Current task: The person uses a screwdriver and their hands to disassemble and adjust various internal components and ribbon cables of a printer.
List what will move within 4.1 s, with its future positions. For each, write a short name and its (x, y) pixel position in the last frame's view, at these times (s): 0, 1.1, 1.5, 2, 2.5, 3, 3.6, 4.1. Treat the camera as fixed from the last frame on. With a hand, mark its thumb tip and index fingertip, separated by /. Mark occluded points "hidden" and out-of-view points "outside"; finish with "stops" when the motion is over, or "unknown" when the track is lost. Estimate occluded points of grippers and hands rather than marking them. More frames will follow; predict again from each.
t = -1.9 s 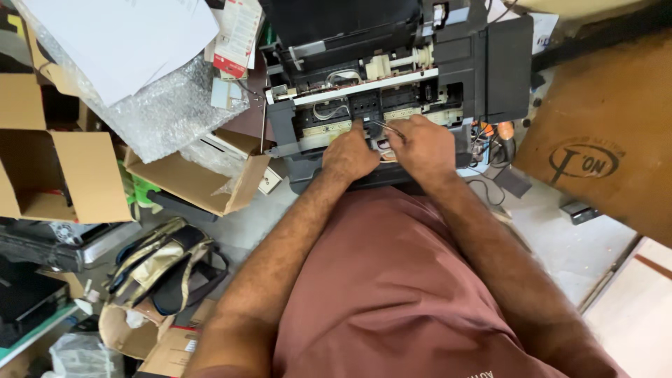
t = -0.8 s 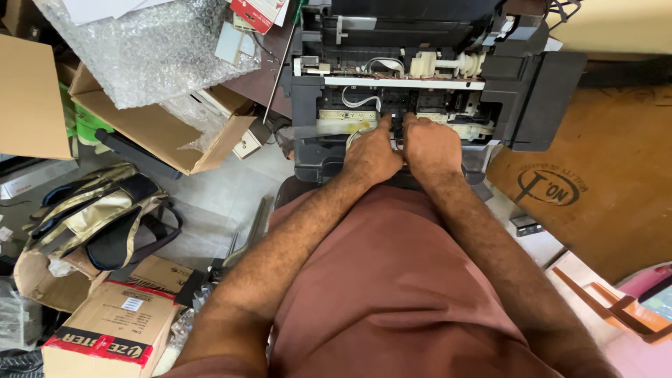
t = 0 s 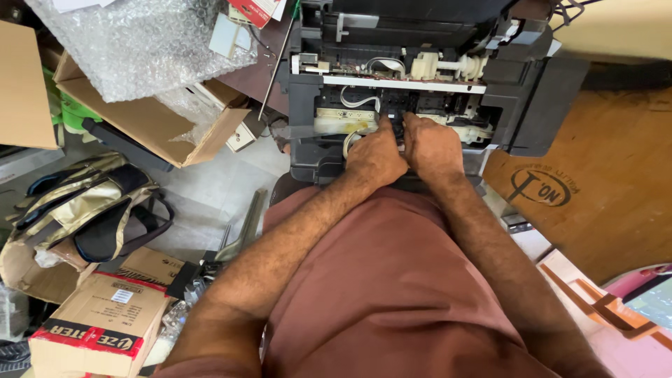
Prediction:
left hand: (399, 161)/(376, 114) (406, 163)/(384, 113) (402, 166)/(381, 114) (404, 163)/(382, 113) (407, 166)/(384, 113) (412, 166)/(382, 115) (381, 174)/(370, 121) (372, 146)/(369, 126)
right hand: (409, 130)/(408, 118) (410, 130)/(409, 122) (410, 131)/(409, 121) (414, 131)/(409, 118) (412, 129)/(410, 118) (411, 127)/(409, 118) (431, 136)/(427, 126) (427, 126)/(426, 114)

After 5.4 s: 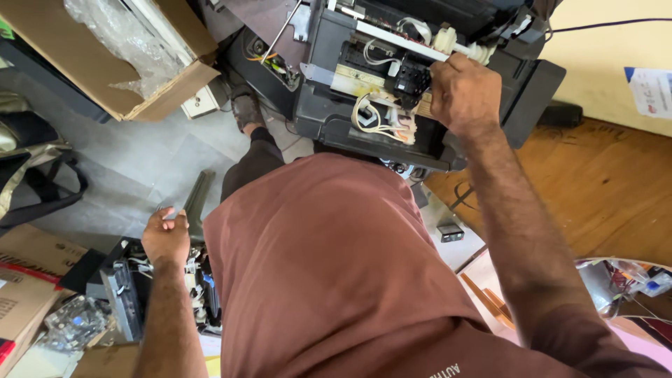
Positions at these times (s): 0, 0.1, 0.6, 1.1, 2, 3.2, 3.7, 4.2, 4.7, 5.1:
left hand: (182, 214)/(173, 210) (183, 209)/(173, 204) (192, 216)/(182, 214) (199, 223)/(189, 220) (197, 223)/(187, 220) (202, 221)/(192, 218) (197, 219)/(186, 216) (201, 220)/(192, 218) (205, 221)/(196, 219) (209, 182)/(198, 170)
right hand: (438, 78)/(435, 73) (437, 80)/(436, 75) (432, 72)/(437, 74) (434, 73)/(433, 74) (421, 84)/(423, 79) (426, 84)/(427, 84) (427, 81)/(426, 80) (426, 84)/(429, 88) (451, 76)/(451, 73) (448, 96)/(446, 82)

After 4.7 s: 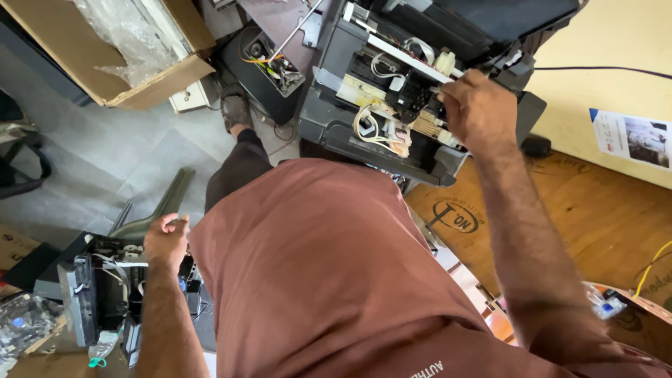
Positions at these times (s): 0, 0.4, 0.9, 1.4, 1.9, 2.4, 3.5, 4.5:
metal tweezers: (438, 91) (438, 99) hidden hidden hidden hidden (433, 139) (410, 121)
left hand: (188, 218)/(177, 215) (202, 175)/(191, 163) (390, 142)/(405, 111) (397, 119)/(410, 96) (390, 120)/(411, 93) (390, 120)/(409, 95) (393, 121)/(402, 95) (387, 116)/(398, 99)
right hand: (448, 95)/(449, 92) (445, 113)/(444, 100) (419, 114)/(422, 114) (411, 129)/(413, 124) (413, 127)/(414, 121) (408, 129)/(408, 127) (438, 147)/(438, 142) (411, 123)/(412, 128)

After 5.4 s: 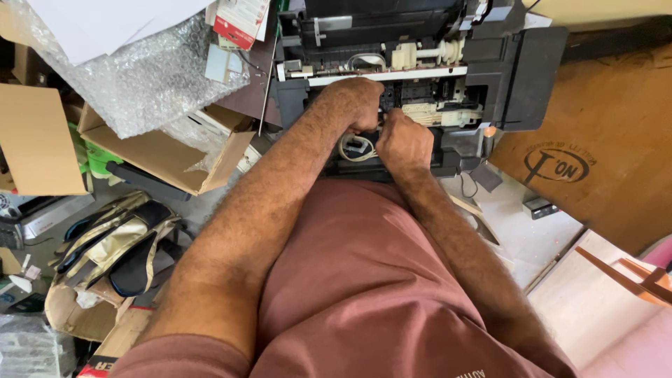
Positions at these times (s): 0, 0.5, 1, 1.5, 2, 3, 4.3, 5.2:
metal tweezers: (385, 113) (386, 99) hidden hidden hidden hidden hidden hidden
left hand: (360, 124)/(367, 102) (363, 124)/(374, 91) (361, 125)/(371, 96) (364, 123)/(372, 89) (360, 122)/(370, 90) (363, 115)/(364, 101) (241, 213)/(238, 197) (292, 275)/(291, 266)
right hand: (388, 118)/(392, 124) (388, 109)/(393, 111) (398, 107)/(398, 96) (391, 111)/(393, 106) (387, 104)/(391, 100) (391, 110)/(393, 102) (414, 116)/(417, 111) (406, 77)/(413, 75)

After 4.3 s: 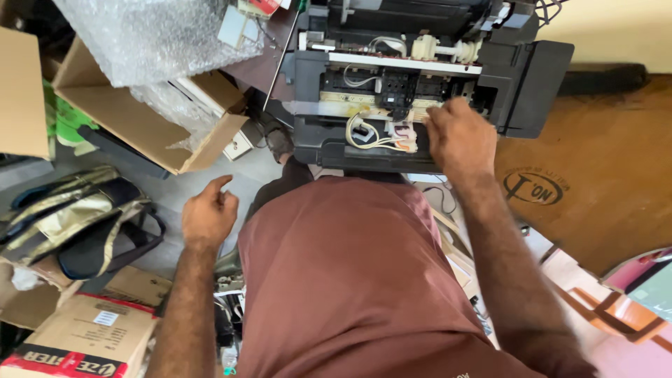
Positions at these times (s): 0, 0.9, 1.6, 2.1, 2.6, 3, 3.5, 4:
metal tweezers: hidden hidden hidden hidden (496, 54) (492, 56) (487, 60) (482, 63)
left hand: (231, 193)/(230, 177) (265, 274)/(265, 265) (276, 282)/(272, 273) (278, 274)/(272, 264) (267, 271)/(265, 263) (248, 264)/(241, 254) (267, 272)/(261, 264) (255, 264)/(251, 257)
right hand: (427, 119)/(430, 115) (422, 83)/(427, 84) (422, 81)/(432, 77) (434, 82)/(438, 79) (472, 54)/(476, 52) (418, 84)/(425, 80) (417, 79)/(425, 77) (472, 66)/(482, 66)

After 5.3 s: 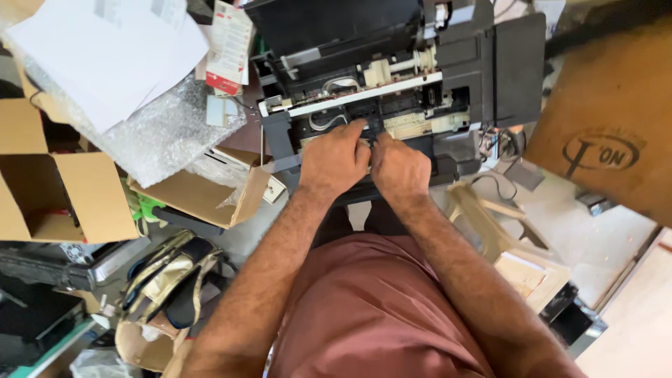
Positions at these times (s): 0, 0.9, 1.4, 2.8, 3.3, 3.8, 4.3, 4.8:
metal tweezers: hidden hidden hidden hidden hidden (356, 119) (436, 189) (327, 210)
left hand: (361, 147)/(363, 125) (362, 149)/(366, 109) (363, 156)/(365, 120) (357, 143)/(361, 119) (360, 143)/(360, 124) (356, 138)/(357, 122) (306, 173)/(309, 151) (271, 230)/(267, 214)
right hand: (377, 144)/(382, 146) (378, 146)/(386, 140) (380, 137)/(382, 131) (387, 139)/(387, 134) (399, 141)/(392, 132) (371, 122)/(365, 116) (436, 193)/(439, 182) (334, 218)/(330, 206)

